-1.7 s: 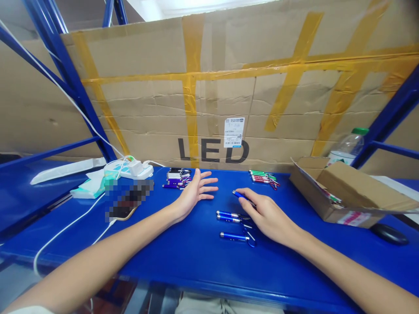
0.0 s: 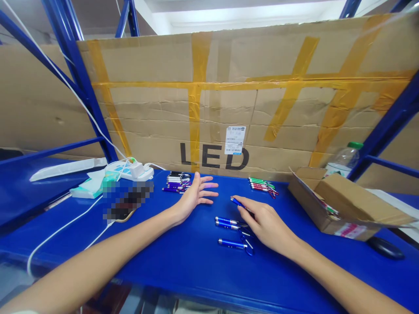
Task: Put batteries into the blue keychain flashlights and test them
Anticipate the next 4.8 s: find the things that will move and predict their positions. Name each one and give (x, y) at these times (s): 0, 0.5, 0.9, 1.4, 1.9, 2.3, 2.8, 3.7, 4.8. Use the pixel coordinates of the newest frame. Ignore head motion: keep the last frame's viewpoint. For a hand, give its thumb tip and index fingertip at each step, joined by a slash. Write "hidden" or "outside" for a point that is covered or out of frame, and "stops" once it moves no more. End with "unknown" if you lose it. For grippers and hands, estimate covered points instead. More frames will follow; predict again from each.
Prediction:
blue keychain flashlight: (240, 204) (233, 211) (227, 223) (232, 214) (233, 212) (233, 212) (234, 212) (225, 233) (231, 240)
blue keychain flashlight: (226, 221) (226, 221) (226, 221) (226, 221) (226, 221) (226, 221) (226, 221) (226, 221) (234, 198)
right hand: (239, 206)/(229, 198) (234, 214)/(222, 206) (230, 224)/(217, 217) (232, 217)/(221, 209) (234, 216)/(223, 209) (234, 216)/(223, 209) (233, 216)/(223, 209) (227, 231)/(219, 226) (239, 204)/(232, 199)

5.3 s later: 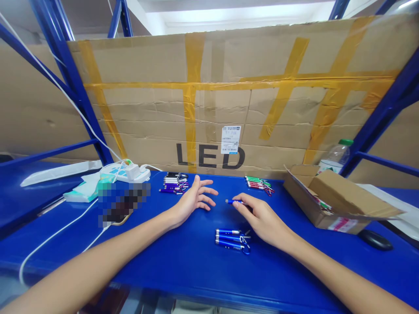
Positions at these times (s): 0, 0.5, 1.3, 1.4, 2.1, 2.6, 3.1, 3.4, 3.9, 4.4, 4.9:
blue keychain flashlight: (234, 201) (239, 205) (231, 215) (235, 205) (237, 204) (238, 205) (238, 205) (235, 204) (234, 209) (229, 212) (228, 214)
right hand: (234, 201)/(230, 203) (235, 205)/(228, 202) (230, 216)/(220, 214) (235, 208)/(226, 204) (236, 208)/(227, 201) (236, 209)/(226, 202) (236, 208)/(227, 201) (235, 210)/(224, 200) (233, 213)/(223, 201) (230, 217)/(220, 209) (230, 220)/(220, 216)

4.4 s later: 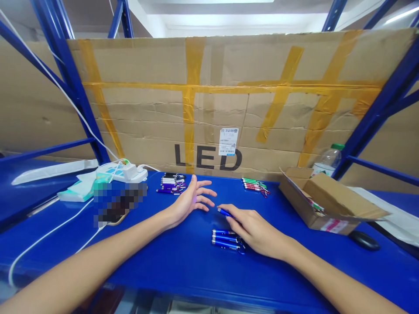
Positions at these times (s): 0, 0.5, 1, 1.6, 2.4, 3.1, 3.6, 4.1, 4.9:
blue keychain flashlight: (226, 213) (224, 215) (226, 216) (227, 220) (221, 253) stops
blue keychain flashlight: (224, 234) (224, 234) (224, 234) (224, 234) (224, 234) (224, 222) (252, 136) (296, 110) (236, 193)
right hand: (227, 218)/(217, 210) (227, 221)/(217, 216) (226, 221)/(216, 216) (227, 225)/(217, 219) (222, 262)/(232, 251) (227, 222)/(231, 225) (252, 138)/(255, 143) (303, 109)/(295, 114) (235, 194)/(232, 198)

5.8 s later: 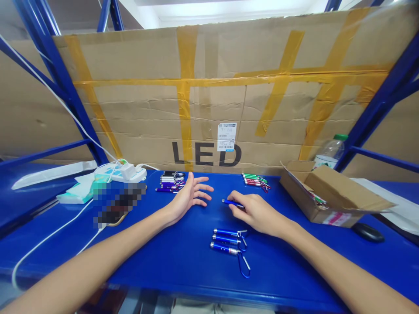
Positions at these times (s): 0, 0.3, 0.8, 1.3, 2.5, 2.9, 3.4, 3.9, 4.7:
blue keychain flashlight: (232, 203) (234, 201) (233, 200) (231, 202) (228, 205) (229, 205) (230, 208) (227, 206) (219, 198)
left hand: (193, 169)/(210, 179) (195, 170)/(211, 180) (195, 170)/(212, 181) (196, 170)/(212, 181) (200, 173)/(212, 181) (201, 172)/(213, 181) (201, 172)/(213, 182) (201, 172)/(213, 182) (216, 195)/(212, 205)
right hand: (231, 205)/(229, 206) (233, 203)/(231, 204) (230, 201)/(229, 203) (229, 204)/(228, 205) (227, 208)/(228, 207) (228, 208)/(229, 210) (228, 209)/(233, 215) (228, 209)/(224, 210) (228, 202)/(226, 201)

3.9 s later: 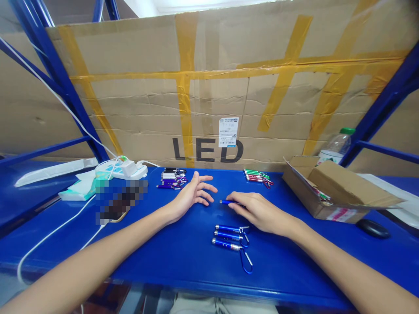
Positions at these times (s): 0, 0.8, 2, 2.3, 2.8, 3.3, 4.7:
blue keychain flashlight: (228, 202) (220, 194) (215, 197) (215, 197) (213, 195) (214, 195) (217, 198)
left hand: (202, 169)/(215, 178) (218, 191)/(214, 201) (219, 198)/(220, 199) (219, 201)/(223, 198) (218, 198)/(220, 194) (216, 198)/(221, 194) (218, 202)/(222, 196)
right hand: (229, 206)/(225, 206) (230, 198)/(228, 197) (229, 197)/(233, 201) (231, 191)/(235, 194) (229, 196)/(230, 207) (229, 198)/(230, 207) (229, 201)/(228, 210)

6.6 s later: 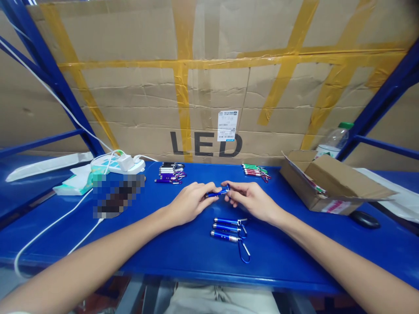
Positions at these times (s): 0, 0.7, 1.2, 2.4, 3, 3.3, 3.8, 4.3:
flashlight end cap with carabiner: hidden hidden hidden (230, 188) (232, 198) (233, 196) hidden hidden
left hand: (218, 199)/(220, 194) (216, 194)/(220, 192) (220, 194)/(220, 201) (221, 194)/(223, 195) (219, 199)/(223, 198) (219, 199)/(223, 196) (217, 202)/(221, 203) (217, 198)/(220, 197)
right hand: (226, 191)/(218, 185) (228, 190)/(231, 198) (228, 197)/(226, 200) (232, 187)/(234, 194) (236, 202)/(238, 206) (227, 202)/(227, 198) (228, 202)/(226, 203) (227, 204)/(226, 203)

